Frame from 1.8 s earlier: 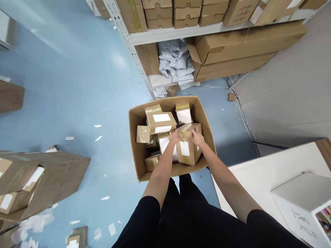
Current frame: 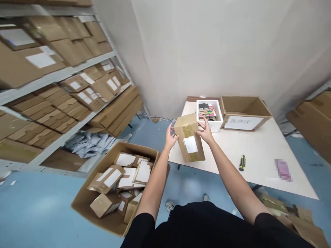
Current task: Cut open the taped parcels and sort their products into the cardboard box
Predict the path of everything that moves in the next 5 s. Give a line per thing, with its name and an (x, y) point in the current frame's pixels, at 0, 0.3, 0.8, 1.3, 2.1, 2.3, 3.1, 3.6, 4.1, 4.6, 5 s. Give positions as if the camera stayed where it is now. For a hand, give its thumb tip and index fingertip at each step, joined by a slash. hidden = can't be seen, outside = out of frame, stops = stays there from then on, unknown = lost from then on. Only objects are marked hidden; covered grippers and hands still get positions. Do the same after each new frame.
taped cardboard parcel with white labels: (189, 138) (213, 143) (213, 140) (210, 136) (217, 142) (217, 142) (221, 143) stops
black and yellow utility knife: (242, 163) (242, 163) (242, 163) (242, 163) (242, 163) (242, 163) (235, 126) (217, 128) (221, 133) (228, 144) (239, 157)
left hand: (179, 136)/(171, 123) (203, 140)/(198, 129) (206, 140)/(202, 129) (205, 138)/(199, 129) (215, 144)/(208, 129) (214, 143)/(208, 128) (217, 146)/(210, 131) (220, 145)/(212, 131) (221, 144)/(214, 130) (220, 143)/(213, 130) (215, 143)/(213, 129)
right hand: (195, 132)/(203, 117) (221, 139)/(227, 126) (221, 139)/(224, 130) (220, 135)/(221, 129) (238, 142)/(237, 135) (246, 155)/(246, 151) (233, 132)/(234, 127) (217, 133)/(216, 127) (220, 139)/(219, 132) (228, 151)/(225, 144) (244, 166)/(235, 159)

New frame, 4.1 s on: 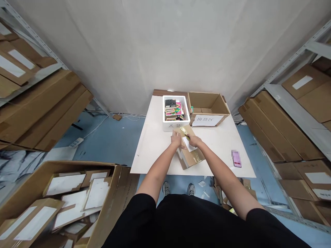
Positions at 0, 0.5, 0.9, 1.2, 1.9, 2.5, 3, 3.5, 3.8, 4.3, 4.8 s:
taped cardboard parcel with white labels: (188, 147) (187, 145) (189, 146) (188, 146) (188, 147) (190, 144) (190, 145) (191, 146) (190, 145) (190, 144) (196, 148)
black and yellow utility knife: (188, 138) (194, 149) (205, 164) (215, 154) (215, 140) (217, 149) (216, 150) (219, 153) (221, 158) (213, 146) hidden
left hand: (189, 148)/(181, 132) (187, 148)/(181, 133) (183, 148)/(181, 132) (183, 149)/(184, 135) (189, 154)/(182, 144) (195, 154)/(193, 145) (195, 154)/(193, 145) (196, 155)/(194, 146) (196, 154)/(194, 145) (187, 140)/(183, 136) (184, 159)/(194, 147)
right hand: (188, 144)/(186, 135) (195, 156)/(192, 148) (208, 171)/(201, 163) (213, 159)/(213, 151) (213, 141)/(212, 138) (213, 147)/(212, 142) (212, 148)/(210, 142) (214, 151)/(211, 146) (217, 155)/(214, 150) (205, 146)/(215, 142) unknown

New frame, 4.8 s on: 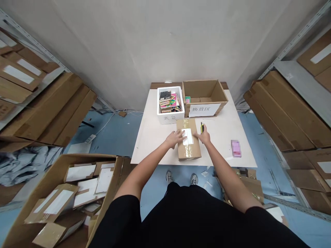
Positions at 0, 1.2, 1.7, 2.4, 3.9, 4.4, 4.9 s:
taped cardboard parcel with white labels: (188, 139) (189, 137) (189, 137) (189, 137) (179, 139) (180, 139) (169, 137)
black and yellow utility knife: hidden (215, 146) (213, 145) (219, 153) (196, 143) (197, 149) (182, 148)
left hand: (176, 150)/(186, 138) (202, 147)/(192, 135) (202, 148)/(192, 135) (202, 148)/(192, 135) (167, 139)/(165, 136) (172, 145)/(173, 146) (164, 136)/(158, 127)

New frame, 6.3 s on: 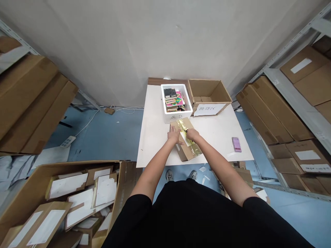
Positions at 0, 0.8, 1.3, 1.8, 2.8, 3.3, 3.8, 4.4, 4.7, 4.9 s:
taped cardboard parcel with white labels: (186, 140) (187, 138) (188, 134) (192, 136) (190, 136) (191, 136) (185, 134) (189, 137) stops
black and yellow utility knife: (186, 131) (212, 149) (212, 131) (216, 132) (218, 138) (223, 143) (203, 127) (205, 139) (207, 122) (214, 119)
left hand: (185, 145)/(179, 128) (183, 143)/(179, 128) (192, 146)/(182, 135) (198, 145)/(191, 134) (198, 143)/(191, 134) (199, 141)/(192, 133) (181, 142)/(177, 137) (183, 151)/(192, 135) (199, 149)/(193, 132) (203, 147)/(194, 132)
right hand: (184, 136)/(186, 134) (206, 151)/(209, 149) (203, 134)/(210, 129) (209, 128)/(209, 128) (210, 137)/(211, 137) (217, 139)/(215, 140) (195, 126)/(203, 125) (196, 142)/(202, 138) (200, 131)/(204, 124) (208, 122)/(210, 120)

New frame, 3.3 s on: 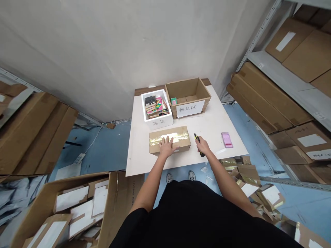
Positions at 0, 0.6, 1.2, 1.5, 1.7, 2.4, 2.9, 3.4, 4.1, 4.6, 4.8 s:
black and yellow utility knife: (199, 144) (183, 130) (185, 142) (184, 124) (188, 120) (197, 140) (199, 143) (206, 149) (194, 140) (207, 147) (204, 146)
left hand: (177, 144)/(172, 137) (159, 148)/(156, 143) (162, 156)/(171, 139) (181, 152)/(174, 136) (185, 149)/(174, 135) (188, 147)/(175, 135) (188, 146)/(175, 135) (187, 145)/(174, 135) (188, 146)/(175, 135) (182, 147)/(170, 136) (176, 148)/(165, 136)
right hand: (195, 140)/(195, 140) (174, 130)/(182, 127) (177, 145)/(184, 141) (179, 134)/(183, 126) (185, 123)/(188, 122) (195, 138)/(195, 138) (195, 144)/(196, 144) (205, 144)/(206, 145) (189, 142)/(191, 139) (207, 142)/(208, 144) (207, 142)/(208, 143)

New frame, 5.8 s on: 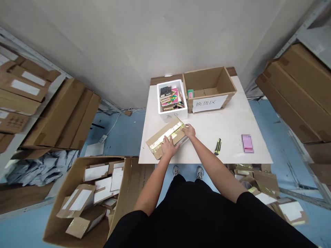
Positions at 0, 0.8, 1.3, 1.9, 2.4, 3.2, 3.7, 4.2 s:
taped cardboard parcel with white labels: (168, 138) (172, 138) (169, 139) (169, 140) (168, 141) (162, 144) stops
left hand: (179, 142)/(170, 135) (170, 136)/(162, 133) (156, 134)/(158, 137) (163, 153)/(164, 155) (162, 160)/(163, 160) (157, 155)/(155, 144) stops
right hand: (182, 130)/(185, 126) (177, 127)/(184, 122) (177, 134)/(184, 124) (183, 139)/(181, 133) (167, 146)/(167, 136) (158, 141)/(161, 135) (157, 143)/(159, 138) (157, 143)/(157, 136)

